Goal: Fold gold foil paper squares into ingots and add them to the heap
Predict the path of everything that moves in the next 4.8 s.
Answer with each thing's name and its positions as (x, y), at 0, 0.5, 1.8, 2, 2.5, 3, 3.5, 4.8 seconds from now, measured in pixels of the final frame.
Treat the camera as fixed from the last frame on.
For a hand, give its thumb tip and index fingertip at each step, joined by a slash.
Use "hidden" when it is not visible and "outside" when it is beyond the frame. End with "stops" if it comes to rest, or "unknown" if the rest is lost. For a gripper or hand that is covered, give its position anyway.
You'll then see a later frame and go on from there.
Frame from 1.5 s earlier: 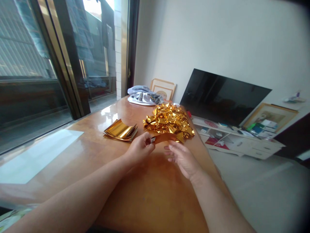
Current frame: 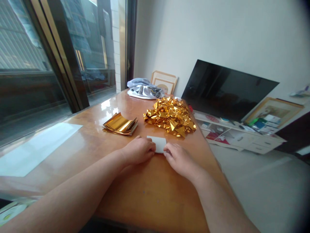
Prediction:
left hand: (154, 153)/(153, 155) (151, 148)/(149, 149) (151, 148)/(158, 149) (155, 151)/(161, 153) (156, 153)/(159, 154) (158, 153)/(158, 152) (158, 153)/(158, 151) (149, 149)/(153, 149)
right hand: (167, 153)/(166, 155) (166, 149)/(166, 151) (165, 150)/(166, 150) (165, 150)/(167, 149) (167, 149)/(168, 148) (167, 156)/(160, 153) (169, 161)/(167, 158) (157, 152)/(156, 152)

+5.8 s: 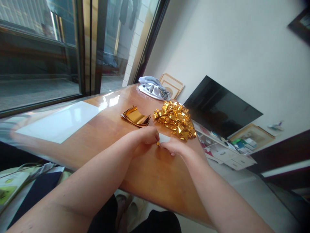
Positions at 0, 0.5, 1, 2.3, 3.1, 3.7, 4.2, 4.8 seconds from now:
gold foil paper square with white back: (163, 140) (163, 139) (163, 139) (166, 141) (166, 141) (174, 135) (172, 139) (168, 154)
left hand: (155, 143)/(157, 145) (156, 144)/(156, 141) (157, 138)/(157, 138) (157, 141)/(157, 143) (158, 141)/(159, 142) (169, 133)/(162, 136) (173, 137)/(169, 139) (170, 144)/(168, 143)
right hand: (159, 145)/(158, 143) (157, 145)/(159, 143) (159, 141)/(159, 140) (177, 141)/(176, 144) (170, 149)/(172, 149) (180, 141)/(181, 140) (184, 139)/(182, 141) (177, 149)/(178, 146)

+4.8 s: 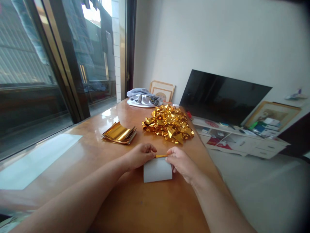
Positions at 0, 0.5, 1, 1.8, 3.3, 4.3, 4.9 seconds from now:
gold foil paper square with white back: (157, 168) (156, 171) (156, 171) (156, 171) (160, 168) (159, 162) (157, 162)
left hand: (157, 156)/(157, 154) (154, 158)/(155, 159) (148, 156)/(151, 157) (150, 167)/(150, 172) (156, 171)/(153, 167) (157, 161)/(151, 164) (151, 161)/(152, 157)
right hand: (166, 160)/(167, 155) (166, 162)/(167, 158) (165, 163)/(167, 160) (166, 163)/(168, 160) (169, 181)/(168, 173) (164, 164)/(166, 169) (163, 176)/(161, 170)

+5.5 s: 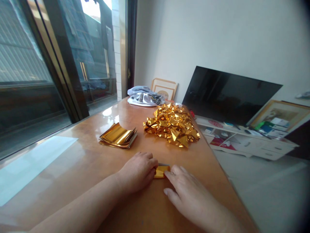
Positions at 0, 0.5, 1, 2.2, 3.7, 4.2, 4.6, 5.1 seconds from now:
left hand: (155, 169)/(155, 172) (156, 170)/(155, 172) (149, 168)/(152, 166) (147, 165)/(147, 169) (151, 168)/(153, 166) (158, 176)/(159, 179) stops
right hand: (168, 190)/(165, 182) (167, 186)/(166, 176) (167, 187)/(168, 178) (168, 187)/(168, 175) (168, 187)/(167, 173) stops

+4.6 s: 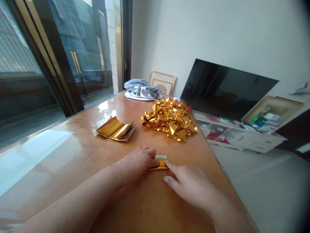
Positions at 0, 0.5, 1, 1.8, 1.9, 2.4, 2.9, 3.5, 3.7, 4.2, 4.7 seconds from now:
left hand: (155, 169)/(156, 171) (155, 170)/(157, 169) (152, 169)/(155, 171) (153, 171)/(159, 171) (153, 171)/(158, 171) (153, 170)/(159, 170) (153, 171)/(157, 171) (155, 169)/(158, 169) (152, 167)/(156, 167) (148, 166)/(160, 167) (146, 165)/(156, 165)
right hand: (168, 177)/(167, 165) (169, 179)/(166, 164) (169, 179)/(166, 164) (164, 185)/(161, 174) (163, 190)/(161, 177) (169, 170)/(163, 163) (174, 175)/(168, 162) (165, 184)/(161, 164) (165, 186)/(156, 165) (159, 185)/(151, 166) (159, 189)/(146, 167)

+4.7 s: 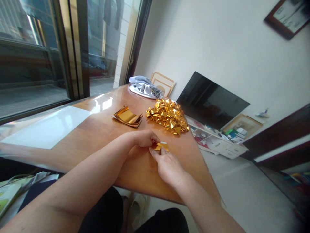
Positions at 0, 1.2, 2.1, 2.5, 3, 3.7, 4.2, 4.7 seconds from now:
left hand: (151, 146)/(159, 147) (152, 143)/(151, 141) (153, 142)/(152, 141) (151, 143)/(154, 140) (153, 144)/(153, 143) (162, 144)/(161, 140) (163, 146)/(162, 142) (160, 148)/(159, 144)
right hand: (162, 162)/(152, 147) (164, 152)/(160, 147) (165, 153)/(161, 144) (165, 152)/(161, 145) (165, 152)/(161, 145) (175, 142)/(172, 143) (174, 143)/(172, 145) (171, 144)/(169, 146)

